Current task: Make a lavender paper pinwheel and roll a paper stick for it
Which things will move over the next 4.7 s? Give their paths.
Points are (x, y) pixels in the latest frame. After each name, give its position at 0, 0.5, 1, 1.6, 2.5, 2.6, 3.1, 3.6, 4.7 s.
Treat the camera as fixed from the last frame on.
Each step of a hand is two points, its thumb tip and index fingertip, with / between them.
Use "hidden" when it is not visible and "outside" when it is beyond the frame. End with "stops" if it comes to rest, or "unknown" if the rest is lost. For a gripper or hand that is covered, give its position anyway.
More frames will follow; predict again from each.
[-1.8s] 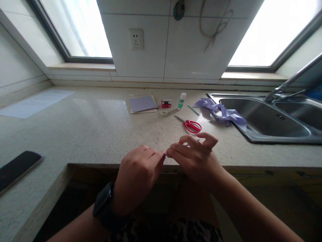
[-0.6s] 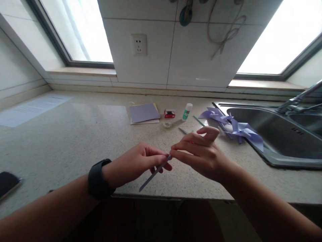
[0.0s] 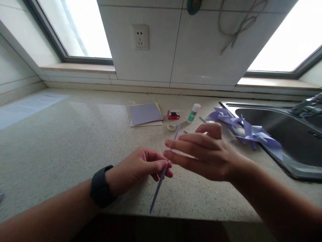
rolled lavender paper stick: (166, 167) (160, 153) (163, 152) (164, 151) (160, 147) (160, 146) (159, 145) (157, 143) (156, 143)
small clear tape roll: (172, 126) (172, 126) (172, 126) (172, 126) (172, 126) (172, 126) (175, 126) (177, 130) (176, 134)
left hand: (171, 164)/(172, 171) (164, 150)/(164, 155) (167, 153)/(170, 159) (168, 157)/(168, 155) (163, 148)/(161, 150) (162, 148)/(160, 150) (160, 147)/(159, 149) (159, 146)/(157, 147) (160, 146)/(158, 147)
right hand: (181, 158)/(170, 157) (178, 128)/(170, 123) (160, 152)/(160, 151) (162, 148)/(162, 148) (184, 125)/(181, 123) (182, 128)/(175, 122) (177, 130)/(174, 129) (180, 126)/(179, 129) (173, 144)/(178, 141)

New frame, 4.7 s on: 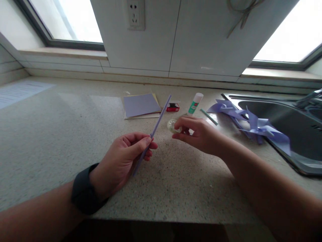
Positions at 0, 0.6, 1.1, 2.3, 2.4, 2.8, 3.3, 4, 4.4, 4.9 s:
small clear tape roll: (175, 126) (178, 121) (181, 122) (179, 123) (180, 122) (182, 126) (184, 126) (184, 129) (190, 127) (183, 126)
right hand: (172, 137)/(177, 134) (177, 125)/(177, 132) (182, 122)/(179, 134) (183, 122)/(183, 135) (183, 122)/(182, 134) (182, 126)/(176, 134) (184, 125)/(180, 134) (192, 135)/(183, 138) (197, 129)/(180, 131) (193, 132)/(182, 131)

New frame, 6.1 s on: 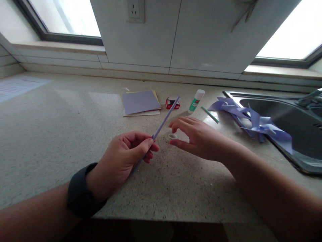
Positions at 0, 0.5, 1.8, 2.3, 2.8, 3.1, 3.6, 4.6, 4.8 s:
rolled lavender paper stick: (154, 137) (160, 148) (157, 143) (156, 142) (159, 145) (145, 126) (145, 119) (148, 126) (146, 126)
small clear tape roll: (173, 136) (163, 133) (163, 133) (163, 133) (163, 133) (163, 133) (162, 129) (161, 133) (161, 135)
left hand: (156, 140)/(154, 142) (162, 150)/(160, 157) (147, 149)/(150, 155) (147, 147)/(152, 154) (146, 150)/(150, 157) (140, 133)/(143, 141) (145, 121)/(149, 131) (151, 129)/(159, 139) (148, 127)/(153, 139)
right hand: (170, 142)/(173, 135) (168, 146)/(166, 145) (167, 140)/(169, 148) (165, 143)/(165, 147) (171, 146)/(172, 151) (182, 114)/(180, 109) (167, 131)/(165, 132) (170, 138)/(176, 135) (169, 136)/(172, 133)

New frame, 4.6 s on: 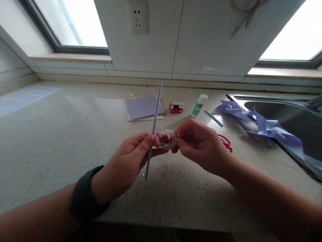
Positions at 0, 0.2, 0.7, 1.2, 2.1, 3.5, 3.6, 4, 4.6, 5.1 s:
rolled lavender paper stick: (153, 132) (152, 132) (155, 142) (157, 147) (158, 149) (157, 144) (161, 139) (177, 162) (180, 170) (181, 173)
small clear tape roll: (167, 139) (167, 141) (164, 152) (167, 160) (171, 159) (170, 149) (172, 146) (172, 151) (176, 158) (174, 156)
left hand: (156, 134)/(164, 144) (153, 132)/(159, 144) (161, 139)/(163, 149) (163, 145)/(165, 153) (164, 146)/(165, 156) (162, 142)/(163, 152) (162, 144)/(164, 156) (167, 163)/(174, 165) (164, 168)/(171, 168) (165, 169)/(170, 163)
right hand: (174, 143)/(180, 140) (173, 141)/(177, 138) (176, 154)/(165, 152) (176, 166)/(180, 169) (180, 162)/(182, 167) (174, 156)/(172, 160) (173, 153)/(175, 160) (173, 149)/(179, 162) (184, 159)/(178, 166) (182, 159)/(182, 165)

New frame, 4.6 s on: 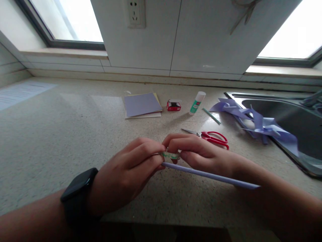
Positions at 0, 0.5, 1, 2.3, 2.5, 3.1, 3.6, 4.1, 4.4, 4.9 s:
rolled lavender paper stick: (176, 167) (176, 171) (176, 169) (173, 167) (173, 166) (174, 169) (176, 171) (176, 175) (176, 176) (174, 171)
right hand: (180, 156)/(173, 164) (178, 157)/(178, 163) (183, 160)/(182, 169) (177, 157)/(169, 162) (178, 155)/(167, 158) (180, 156)/(170, 160) (176, 158)/(173, 162) (179, 163)/(170, 164) (184, 162)/(172, 166) (177, 158)/(170, 158)

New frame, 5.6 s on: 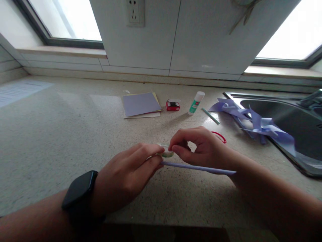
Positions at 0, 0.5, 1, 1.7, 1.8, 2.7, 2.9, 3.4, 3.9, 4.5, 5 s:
rolled lavender paper stick: (170, 164) (167, 160) (169, 160) (173, 174) (174, 174) (172, 165) (171, 164) (171, 164) (173, 169) (172, 165) (173, 169)
small clear tape roll: (166, 151) (164, 150) (163, 151) (166, 158) (166, 158) (164, 152) (164, 151) (163, 151) (166, 156) (164, 152) (166, 157)
right hand: (172, 149)/(172, 153) (169, 146)/(172, 149) (169, 148)/(173, 150) (168, 152)/(173, 156) (168, 152)/(173, 156) (170, 157)/(177, 157) (171, 158)/(179, 159) (172, 155)/(182, 154) (169, 150)/(177, 149) (168, 150)/(175, 149) (168, 147)/(175, 147)

